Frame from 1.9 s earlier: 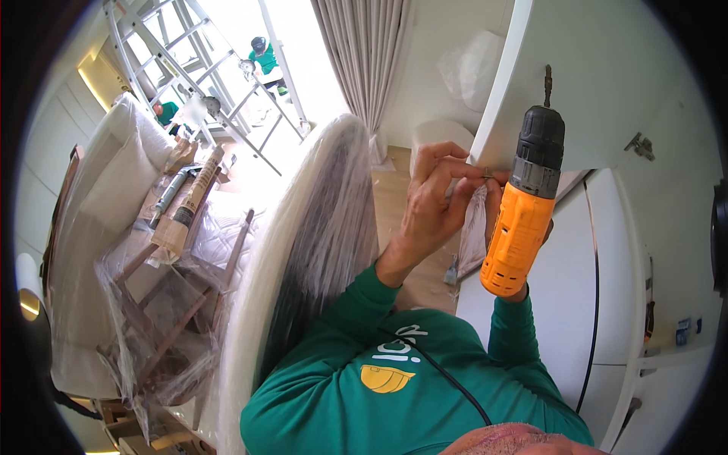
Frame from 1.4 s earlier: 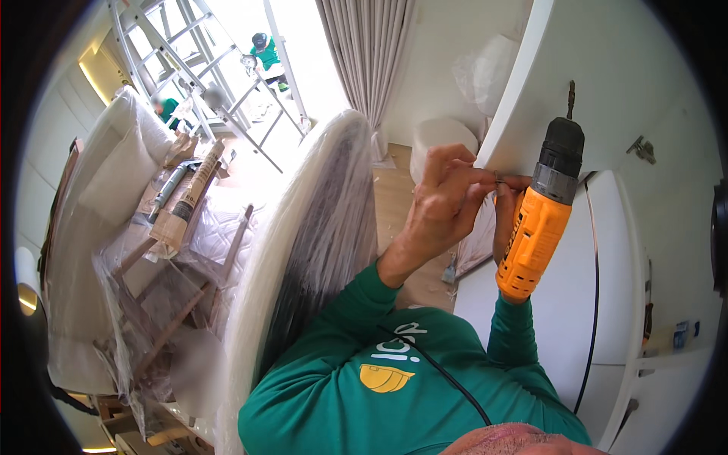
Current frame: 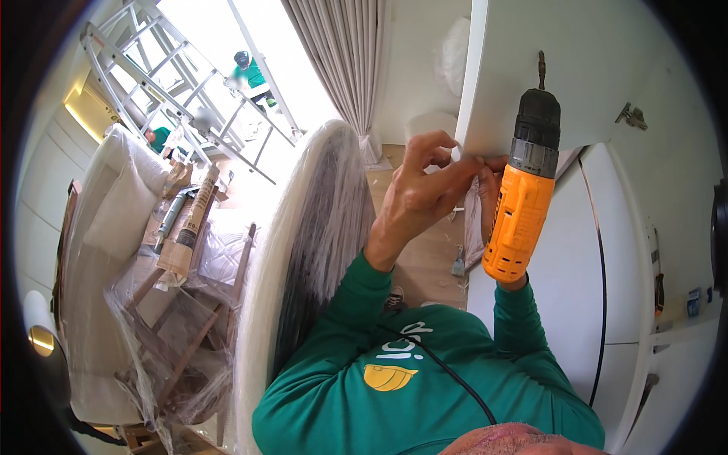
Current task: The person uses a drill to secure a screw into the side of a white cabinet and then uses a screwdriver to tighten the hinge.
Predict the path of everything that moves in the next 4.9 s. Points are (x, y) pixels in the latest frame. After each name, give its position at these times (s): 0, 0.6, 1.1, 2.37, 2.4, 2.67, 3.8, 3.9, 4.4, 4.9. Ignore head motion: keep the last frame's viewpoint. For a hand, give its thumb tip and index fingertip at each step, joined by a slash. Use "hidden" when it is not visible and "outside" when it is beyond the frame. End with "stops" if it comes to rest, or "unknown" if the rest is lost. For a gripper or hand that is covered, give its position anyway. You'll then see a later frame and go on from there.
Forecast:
orange and black cordless drill: (522, 196) (532, 224) (535, 270) (534, 264) (535, 264) (521, 269) (510, 269) stops
white cabinet door: (557, 68) (557, 68) (540, 84) (529, 85) (529, 84) (525, 86) (527, 87) (529, 86) (526, 85) (522, 89)
small screw with metal catch plate: (479, 163) (465, 154) (467, 160) (467, 158) (468, 158) (464, 151) (460, 149) stops
left hand: (463, 171)/(475, 160) (461, 163)/(466, 155) (455, 160)/(460, 150) (454, 158)/(462, 147) (454, 157)/(462, 146) (457, 157)/(451, 136) (454, 155)/(442, 128) stops
right hand: (484, 172)/(488, 167) (497, 204)/(502, 197) (510, 276)/(513, 264) (498, 275)/(509, 256) (497, 278)/(506, 260) (487, 278)/(496, 266) (473, 281)/(483, 266) (472, 281)/(483, 265) (474, 282)/(479, 268) (476, 281)/(483, 263)

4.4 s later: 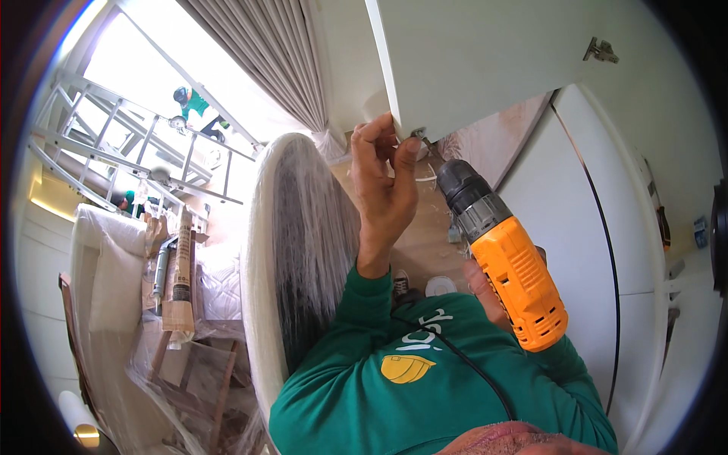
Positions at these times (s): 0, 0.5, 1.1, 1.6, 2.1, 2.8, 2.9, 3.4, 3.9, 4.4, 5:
orange and black cordless drill: (505, 253) (506, 255) (524, 244) (500, 254) (503, 247) (506, 252) (500, 252) (483, 247) (478, 245) (489, 250) (489, 249)
white cabinet door: (483, 51) (481, 58) (485, 55) (469, 75) (466, 78) (466, 77) (456, 79) (451, 75) (455, 67) (463, 66) (464, 72)
small screw with metal catch plate: (420, 134) (419, 133) (423, 133) (416, 133) (411, 128) (413, 132) (410, 130) (403, 129) (400, 133) (407, 134) (410, 134)
right hand: (471, 275)/(474, 259) (473, 274)/(476, 254) (484, 264)/(495, 250) (478, 268)/(483, 245) (483, 261)/(482, 247) (487, 263)/(487, 248) (485, 258)/(487, 241) (472, 271)/(481, 241) (478, 267)/(488, 245) (478, 268)/(485, 241) (474, 268)/(482, 234)

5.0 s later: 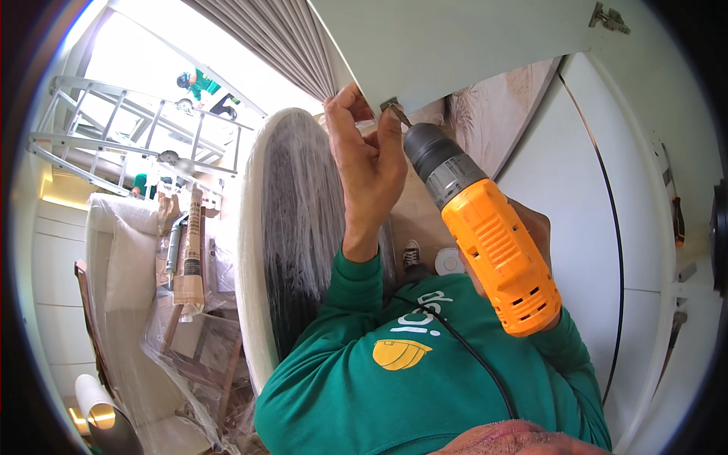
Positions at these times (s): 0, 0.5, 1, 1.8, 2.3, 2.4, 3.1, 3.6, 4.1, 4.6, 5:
orange and black cordless drill: (485, 225) (487, 225) (492, 221) (645, 442) (674, 367) (672, 356) (670, 370) stops
black and orange screwdriver: (676, 202) (676, 202) (676, 202) (676, 202) (676, 202) (676, 202) (676, 202) (677, 189) (637, 182) (474, 177) (473, 176)
white cabinet door: (444, 36) (444, 43) (450, 40) outside outside outside outside (423, 25) (409, 24) (457, 26) (452, 26)
small screw with metal catch plate: (390, 105) (390, 105) (393, 103) (377, 114) (377, 114) (377, 114) (377, 114) (377, 114) (377, 114) (377, 114) (378, 80)
left hand: (397, 112)/(371, 84) (398, 112)/(371, 85) (398, 111)/(374, 86) (375, 115)/(345, 94) (376, 109)/(348, 89) (377, 110)/(349, 91) (373, 113)/(339, 91) (388, 88)/(344, 54) (377, 78)/(359, 56) (394, 82)/(381, 62) (393, 81)/(386, 60)
right hand: (460, 246)/(469, 209) (465, 241)/(471, 207) (467, 237)/(474, 206) (623, 435)/(637, 411) (676, 374)/(686, 363) (674, 367)/(682, 356) unknown

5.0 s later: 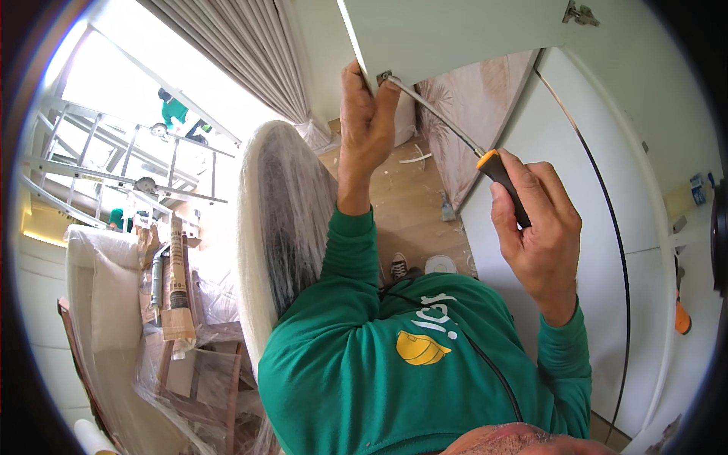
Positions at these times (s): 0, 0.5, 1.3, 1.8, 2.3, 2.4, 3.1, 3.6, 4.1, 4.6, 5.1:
black and orange screwdriver: (488, 162) (493, 136) (457, 135) (479, 137) (483, 137) (471, 149) (484, 137) (493, 135) (488, 134) (487, 152) (472, 165)
white cabinet door: (449, 27) (452, 26) (446, 28) (457, 17) (458, 15) (461, 17) (467, 20) (470, 17) (463, 18) (464, 26) (463, 25)
right hand: (500, 189)/(505, 152) (530, 169)/(507, 128) (476, 177)/(482, 150) (498, 150)/(500, 165) (492, 162)/(494, 165) (481, 161)/(479, 173) (493, 162)/(505, 164) (506, 152)/(516, 174) (502, 156)/(520, 188) (491, 184)/(496, 149) (474, 177)/(459, 165)

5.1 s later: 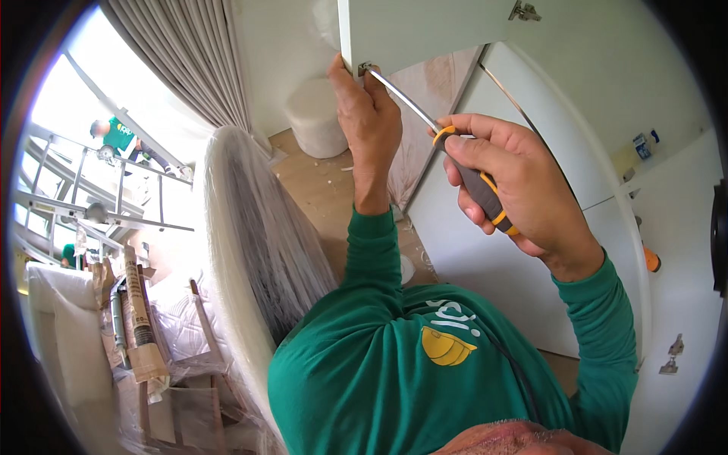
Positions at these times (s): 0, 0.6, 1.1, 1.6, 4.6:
black and orange screwdriver: (446, 138) (637, 227) (650, 338) (606, 369) (664, 302)
white cabinet door: (423, 23) (480, 20) (566, 53) (615, 42) (632, 67)
left hand: (371, 74)/(354, 54) (453, 155)/(429, 96) (477, 205)/(504, 142) (536, 208)/(556, 166) (591, 171)/(588, 147)
right hand: (454, 143)/(434, 140) (642, 243)/(631, 204) (639, 355)/(652, 313) (603, 380)/(610, 353) (669, 296)/(671, 300)

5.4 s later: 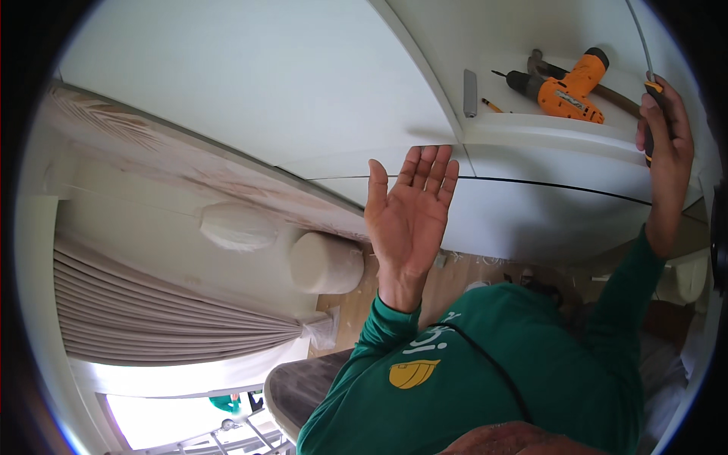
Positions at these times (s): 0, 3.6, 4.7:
black and orange screwdriver: (653, 93) (649, 164) (424, 267)
white cabinet door: (267, 80) (267, 53) (256, 58)
left hand: (372, 163)/(420, 148) (405, 219)/(395, 180) (401, 234)/(418, 239)
right hand: (646, 96)/(648, 79) (649, 169)/(638, 163) (456, 143)/(496, 125)

